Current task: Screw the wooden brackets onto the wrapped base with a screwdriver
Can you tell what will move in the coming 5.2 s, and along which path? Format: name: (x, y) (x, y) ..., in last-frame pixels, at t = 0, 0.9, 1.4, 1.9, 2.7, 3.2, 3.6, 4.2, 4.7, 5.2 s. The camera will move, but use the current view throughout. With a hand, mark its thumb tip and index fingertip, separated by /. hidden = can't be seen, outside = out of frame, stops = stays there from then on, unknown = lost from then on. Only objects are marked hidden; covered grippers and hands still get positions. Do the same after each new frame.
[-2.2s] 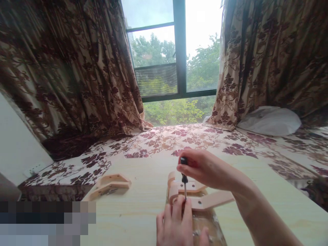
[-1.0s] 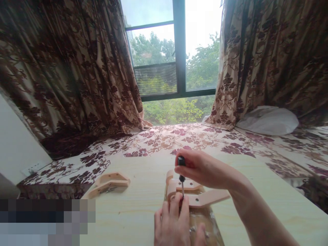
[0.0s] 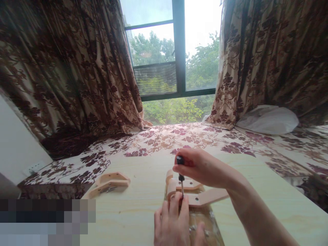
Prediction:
black and red handled screwdriver: (181, 175) (182, 175) (181, 174) (182, 175) (185, 174) (182, 179) (182, 178) (181, 197) outside (189, 235)
left hand: (188, 222)/(186, 196) (189, 223)/(186, 196) (189, 223)/(186, 196) (189, 223)/(186, 196) (189, 222)/(186, 196) (188, 220)/(185, 194) (192, 219)/(187, 194) (197, 234)/(190, 206) outside outside/(193, 245)
right hand: (176, 169)/(183, 170) (176, 170)/(185, 171) (175, 165)/(186, 168) (177, 169)/(182, 168) (182, 167)/(186, 170) (185, 178)/(179, 178) (181, 179)/(178, 175) (182, 197)/(177, 190) outside/(180, 245) (187, 245)/(181, 220)

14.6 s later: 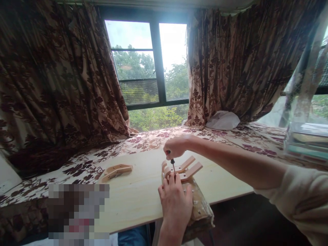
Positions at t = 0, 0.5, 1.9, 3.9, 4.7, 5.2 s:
black and red handled screwdriver: (172, 161) (173, 162) (172, 162) (171, 144) stops
right hand: (168, 159)/(170, 158) (171, 161)/(170, 160) (170, 160)/(170, 159) (169, 141)/(168, 141) stops

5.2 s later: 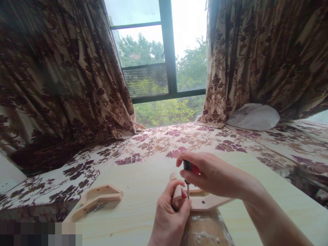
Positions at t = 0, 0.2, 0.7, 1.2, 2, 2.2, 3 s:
left hand: (190, 199)/(186, 186) (190, 199)/(185, 186) (189, 197)/(186, 190) (189, 198)/(184, 187) (185, 206)/(180, 182) (186, 198)/(181, 187) (189, 197)/(184, 193)
right hand: (186, 172)/(179, 169) (183, 172)/(180, 169) (181, 173)/(191, 176) (179, 169)/(188, 172) (182, 170)/(192, 173) (181, 171)/(191, 174) (180, 172)/(191, 174)

